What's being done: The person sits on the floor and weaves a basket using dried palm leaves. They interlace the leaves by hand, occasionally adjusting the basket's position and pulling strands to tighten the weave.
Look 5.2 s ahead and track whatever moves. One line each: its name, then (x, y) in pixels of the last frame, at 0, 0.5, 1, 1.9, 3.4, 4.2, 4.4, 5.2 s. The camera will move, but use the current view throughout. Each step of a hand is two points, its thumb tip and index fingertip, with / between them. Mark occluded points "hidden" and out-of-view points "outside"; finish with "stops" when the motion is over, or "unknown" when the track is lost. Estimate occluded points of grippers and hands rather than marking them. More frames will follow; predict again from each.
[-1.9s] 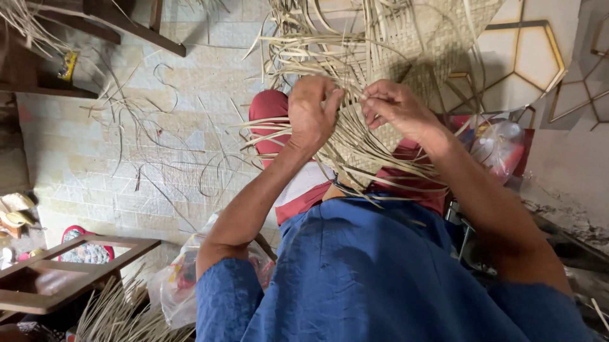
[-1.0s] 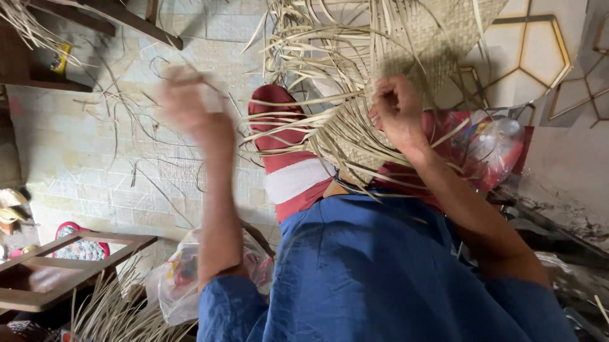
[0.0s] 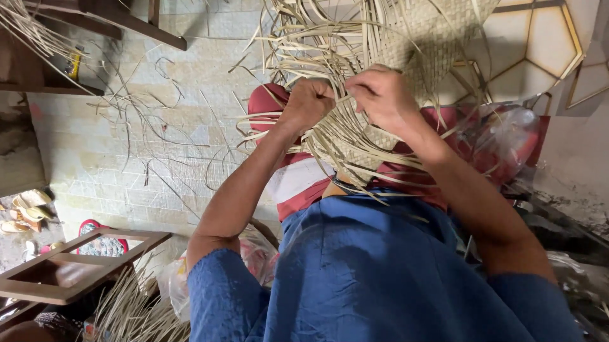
left hand: (336, 103)/(339, 99) (332, 101)/(336, 106) (342, 103)/(338, 106) (344, 101)/(331, 110) (347, 99)/(326, 105) (352, 95)/(334, 107) (351, 95)/(333, 107) (357, 99)/(331, 102)
right hand: (353, 89)/(346, 85) (351, 97)/(362, 110) (350, 106)/(353, 117) (346, 91)/(344, 87) (357, 80)/(357, 84) (360, 91)/(371, 97) (367, 111)/(375, 113) (365, 80)/(363, 73)

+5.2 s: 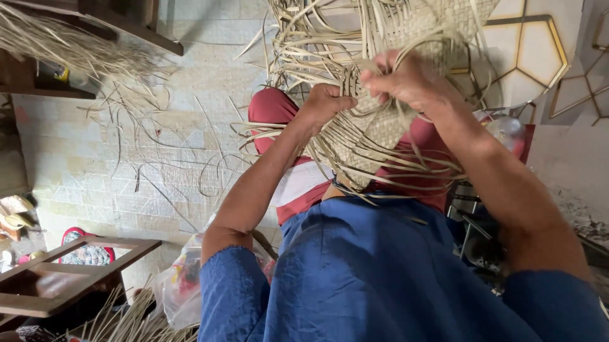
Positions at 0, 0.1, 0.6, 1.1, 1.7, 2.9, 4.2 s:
left hand: (356, 103)/(332, 105) (357, 103)/(335, 106) (356, 99)/(337, 110) (359, 98)/(349, 107) (360, 99)/(348, 106) (345, 86)/(338, 111) (353, 90)/(332, 106)
right hand: (366, 84)/(364, 77) (367, 91)/(365, 84) (354, 85)/(362, 86) (395, 99)/(402, 102) (454, 121)/(455, 105) (376, 124)/(379, 123) (380, 104)/(392, 110)

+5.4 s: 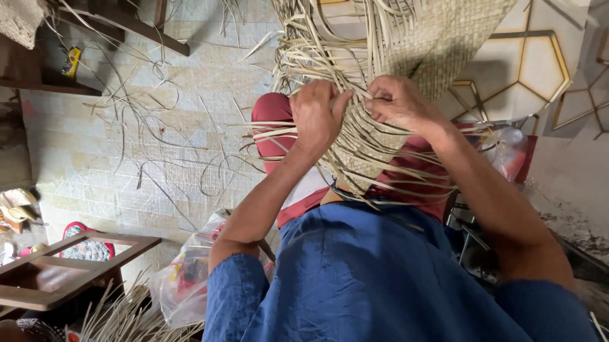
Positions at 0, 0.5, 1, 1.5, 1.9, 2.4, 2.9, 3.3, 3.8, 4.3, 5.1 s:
partly woven palm leaf basket: (383, 70) (382, 73) (384, 74) (388, 75) (389, 72) (390, 77) (389, 82) (391, 76) (391, 72) (390, 73) (390, 77)
left hand: (354, 95)/(338, 102) (261, 108)/(252, 126) (301, 102)/(291, 97) (331, 103)/(329, 115) (330, 110)/(330, 115) (337, 112)/(342, 114) (350, 108)/(341, 117) (351, 110)/(340, 114) (345, 108)/(339, 118) (351, 100)/(338, 116) (358, 104)/(340, 114)
right hand: (367, 104)/(367, 99) (365, 97)/(361, 95) (388, 80)/(380, 74) (395, 83)/(389, 76) (367, 92)/(360, 91) (354, 117)/(351, 116) (358, 118)/(361, 129) (363, 99)/(350, 99) (353, 100)/(355, 104) (354, 103)/(362, 99) (369, 108)/(370, 111)

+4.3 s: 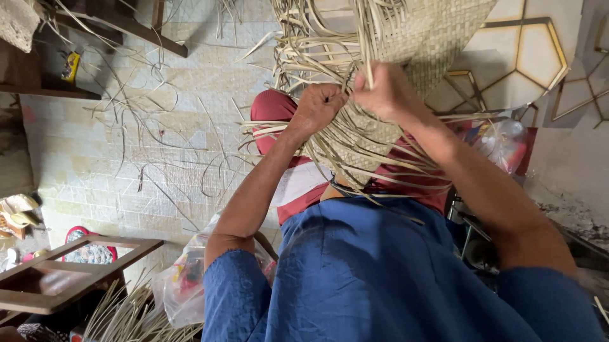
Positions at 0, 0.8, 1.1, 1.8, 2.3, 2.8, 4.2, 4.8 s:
left hand: (346, 93)/(334, 109) (353, 97)/(336, 107) (350, 100)/(336, 108) (354, 94)/(340, 105) (356, 94)/(337, 104) (358, 97)/(335, 103) (362, 94)/(353, 102) (361, 91)/(340, 102)
right hand: (349, 96)/(357, 91) (363, 100)/(365, 103) (364, 77)/(368, 83) (351, 99)/(361, 100) (365, 103)/(382, 110) (372, 79)/(373, 83) (392, 101)/(410, 103) (447, 130)/(429, 118)

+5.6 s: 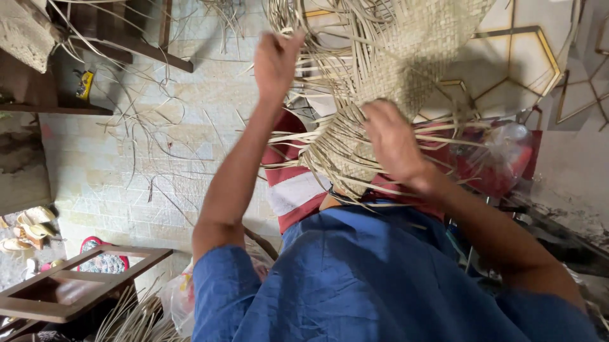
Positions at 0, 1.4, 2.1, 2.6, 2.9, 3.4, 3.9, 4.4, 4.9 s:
left hand: (307, 36)/(285, 45) (129, 121)/(96, 119) (343, 102)/(328, 106) (336, 108)/(337, 104) (333, 107)/(336, 109) (340, 105)/(337, 109) (343, 106)/(339, 109) (341, 107)/(332, 114) (343, 105)/(343, 109)
right hand: (364, 122)/(359, 109) (361, 105)/(356, 95) (368, 114)/(372, 94) (346, 97)/(344, 96) (339, 84)/(342, 86) (346, 120)/(348, 119) (352, 114)/(357, 118) (352, 86)/(347, 86) (346, 118)/(357, 114)

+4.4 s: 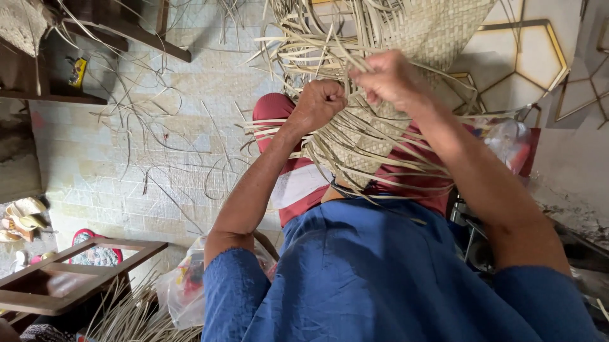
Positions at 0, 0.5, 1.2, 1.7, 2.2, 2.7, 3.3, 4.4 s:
left hand: (344, 101)/(335, 107) (346, 99)/(345, 103) (350, 99)/(339, 102) (351, 97)/(335, 106) (356, 94)/(335, 103) (359, 97)/(339, 104) (356, 94)/(340, 106) (361, 95)/(354, 102)
right hand: (356, 79)/(351, 79) (349, 111)/(360, 108) (365, 91)/(374, 99) (360, 87)/(361, 89) (370, 98)/(378, 102) (369, 74)/(370, 75) (362, 77)/(364, 73) (363, 137)/(365, 109)

